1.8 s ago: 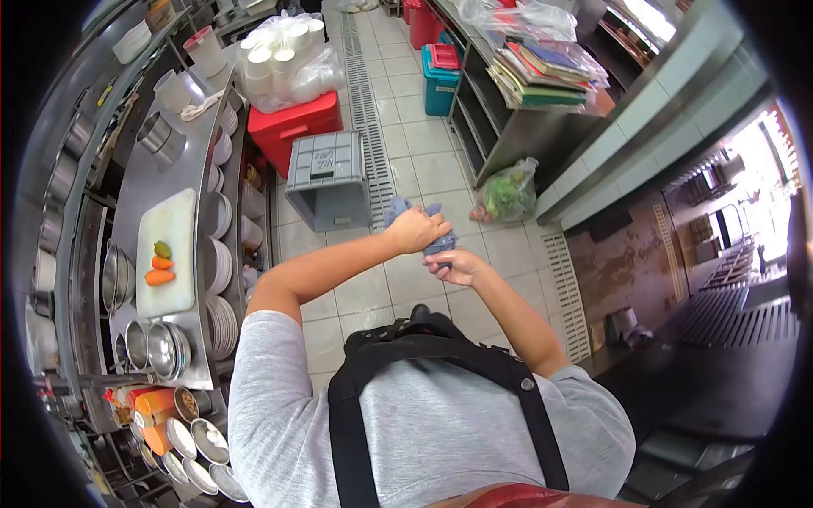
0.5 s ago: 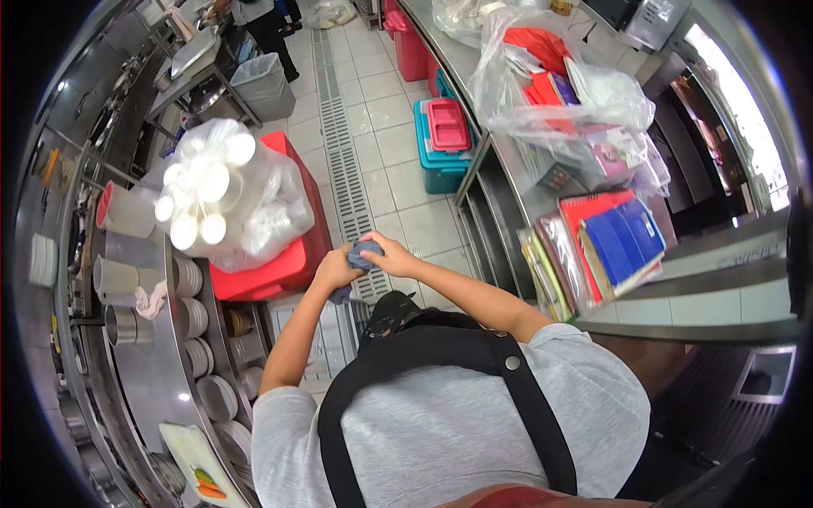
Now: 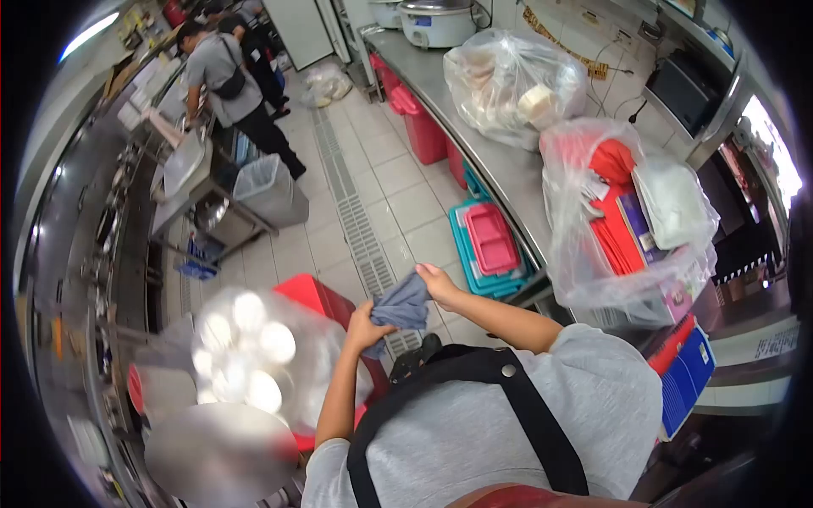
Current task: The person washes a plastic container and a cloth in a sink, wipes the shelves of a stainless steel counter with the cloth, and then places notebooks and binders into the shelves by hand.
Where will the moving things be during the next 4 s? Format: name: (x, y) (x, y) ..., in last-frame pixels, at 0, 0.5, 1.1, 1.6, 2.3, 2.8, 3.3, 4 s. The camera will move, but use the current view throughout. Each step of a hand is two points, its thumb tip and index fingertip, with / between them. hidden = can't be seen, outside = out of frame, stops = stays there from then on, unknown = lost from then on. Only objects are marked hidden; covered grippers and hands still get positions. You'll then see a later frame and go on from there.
blue-grey cleaning cloth: (403, 304) (455, 164) (442, 127) (457, 208) (520, 357) (570, 398) (566, 355) (554, 316)
small blue scrubbing rag: (373, 348) (406, 142) (439, 71) hidden hidden hidden hidden hidden
left hand: (397, 327)/(381, 307) (429, 128)/(425, 123) (443, 80)/(442, 77) (449, 203)/(474, 200) (541, 327)/(554, 326) (538, 257)/(545, 247) (549, 249)/(554, 247) (548, 247)/(554, 248)
right hand: (417, 264)/(411, 268) (464, 154)/(458, 153) (466, 123)/(454, 122) (455, 203)/(449, 222) (537, 373)/(535, 358) (588, 370)/(595, 378) (577, 337)/(588, 334) (547, 319)/(546, 310)

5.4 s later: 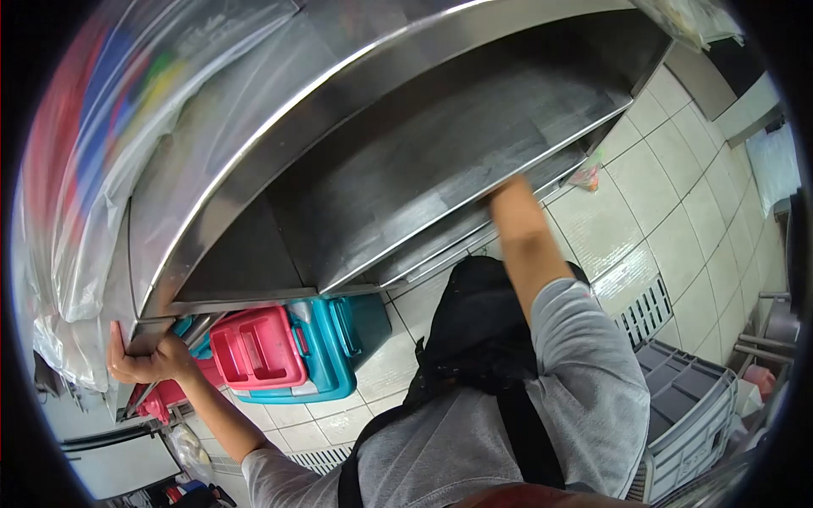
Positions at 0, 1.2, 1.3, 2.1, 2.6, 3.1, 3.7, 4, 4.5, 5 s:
blue-grey cleaning cloth: hidden (380, 100) (385, 99) (297, 163) (322, 208) (268, 209) (344, 207) (542, 80) (551, 56) (492, 49)
right hand: (486, 136)/(489, 126) (383, 68)/(381, 50) (387, 72)/(381, 53) (262, 137)/(258, 115) (309, 206)/(284, 212) (300, 225)/(281, 227) (366, 226)/(347, 240) (569, 104)/(541, 83) (551, 79)/(556, 69) (417, 38)/(431, 24)

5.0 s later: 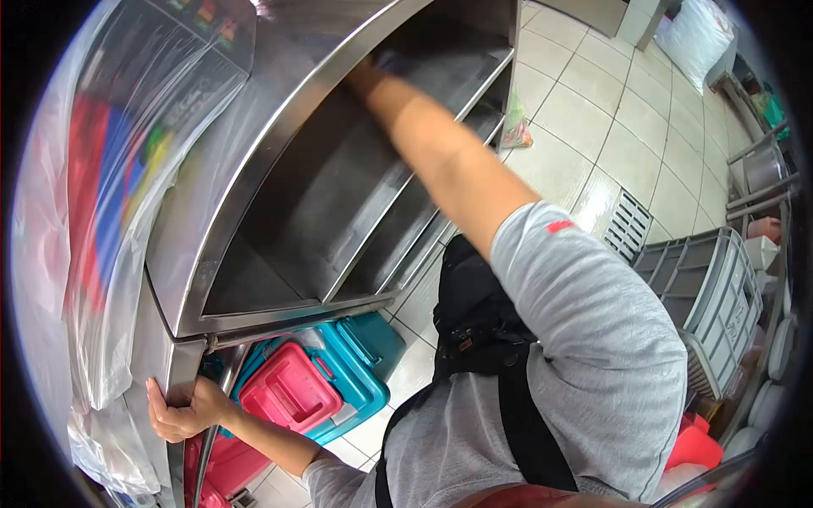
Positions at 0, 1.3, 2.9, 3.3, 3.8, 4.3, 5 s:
blue-grey cleaning cloth: (389, 61) (458, 215) (487, 158) hidden hidden hidden (461, 195)
left hand: (158, 378)/(149, 382) (158, 373)/(152, 379) (165, 382)/(152, 386) (175, 373)/(151, 404) (173, 377)/(152, 396) unknown
right hand: (327, 75)/(333, 60) (470, 240)/(465, 238) (486, 173)/(484, 165) (405, 236)/(402, 227) (435, 178)/(438, 166) unknown

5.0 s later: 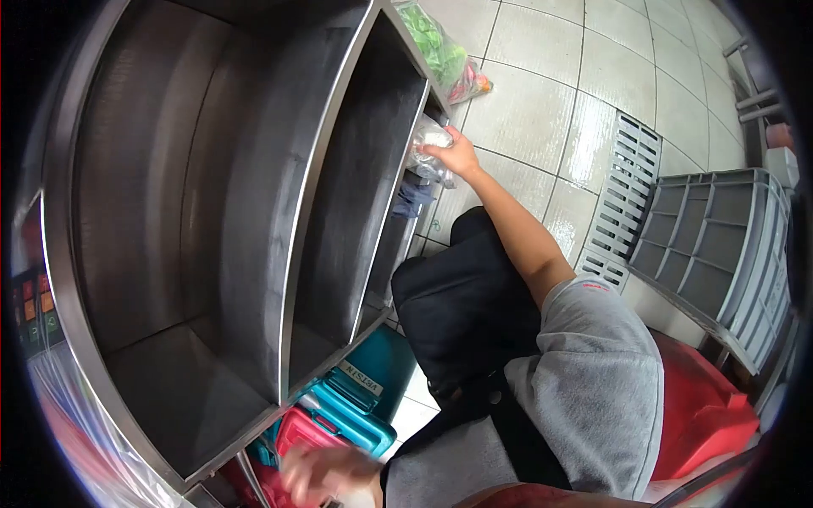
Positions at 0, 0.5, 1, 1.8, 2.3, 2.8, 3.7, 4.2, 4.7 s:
blue-grey cleaning cloth: (412, 194) (409, 188) (440, 129) (437, 209) (442, 168) (445, 132) (410, 419) outside outside
clear plastic packet with white contents: (429, 150) (570, 181) (638, 226) (630, 214) (635, 226) (626, 218) hidden (411, 491) (483, 232)
left hand: (337, 408)/(326, 404) (394, 173)/(382, 184) (445, 147)/(441, 132) (421, 221)/(414, 204) (378, 154)/(370, 155) (440, 153)/(435, 139) (429, 459)/(404, 425) outside outside
right hand: (426, 149)/(441, 136) (580, 184)/(599, 173) (649, 235)/(654, 224) (642, 223)/(648, 210) (645, 237)/(652, 224) (637, 231)/(645, 217) unknown

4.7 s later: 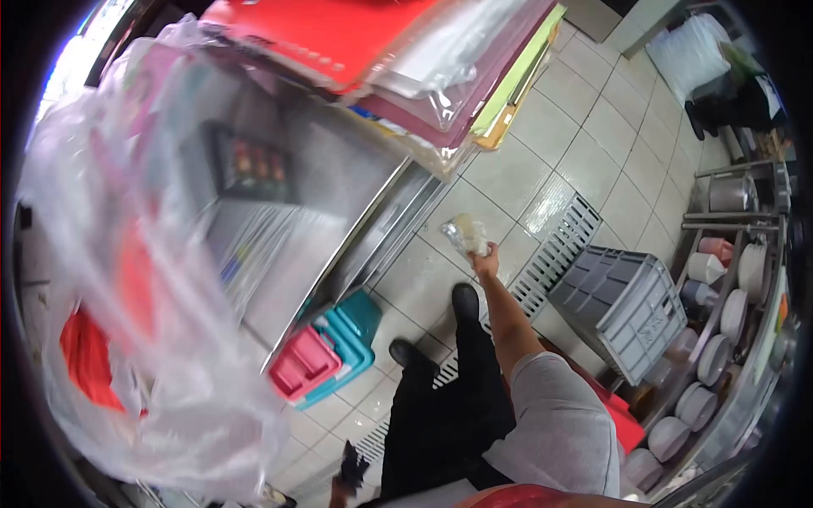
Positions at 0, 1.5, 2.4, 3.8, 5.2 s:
blue-grey cleaning cloth: (352, 466) outside (542, 463) hidden hidden
left hand: (352, 474)/(352, 473) outside (580, 443)/(567, 434) (304, 487)/(320, 472) outside
right hand: (468, 251)/(487, 244) outside (528, 457)/(538, 450) (550, 318)/(550, 318) outside

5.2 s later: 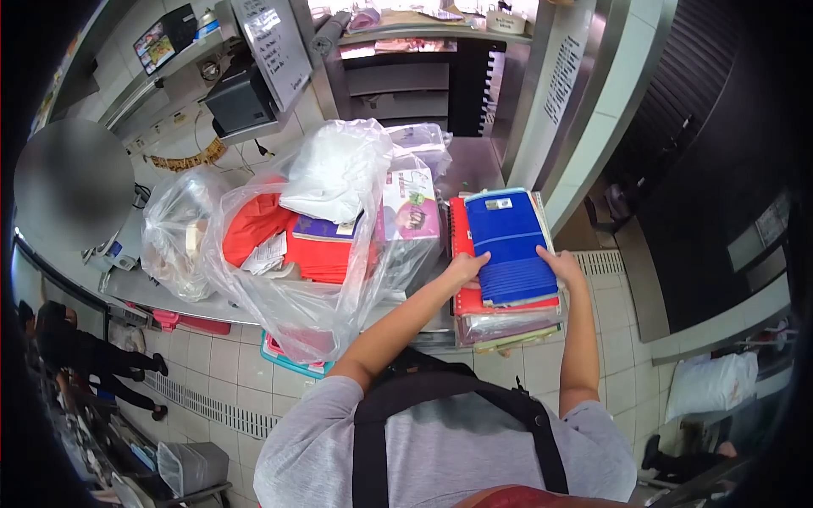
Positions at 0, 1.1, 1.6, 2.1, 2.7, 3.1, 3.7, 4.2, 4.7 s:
blue notebooks: (509, 246) (475, 295) (501, 272) (515, 257) stops
smartphone: (439, 14) (439, 14) (439, 14) (439, 14) (436, 11) (436, 4) (426, 6) (410, 15) (414, 13)
left hand: (488, 253)/(483, 262) (457, 297)/(459, 305) (446, 240)/(436, 232) (302, 181)/(299, 165) (242, 231)/(235, 219) (235, 234)/(226, 225) (224, 257)/(212, 243) (233, 242)/(221, 232) (239, 238)/(230, 226)
right hand: (539, 250)/(554, 260) (508, 321)/(509, 313) (534, 294)/(542, 280) (484, 70)/(500, 56) (434, 21)/(449, 16) (446, 21)/outside (435, 22)/outside (415, 22)/(440, 1) (418, 29)/(434, 15)

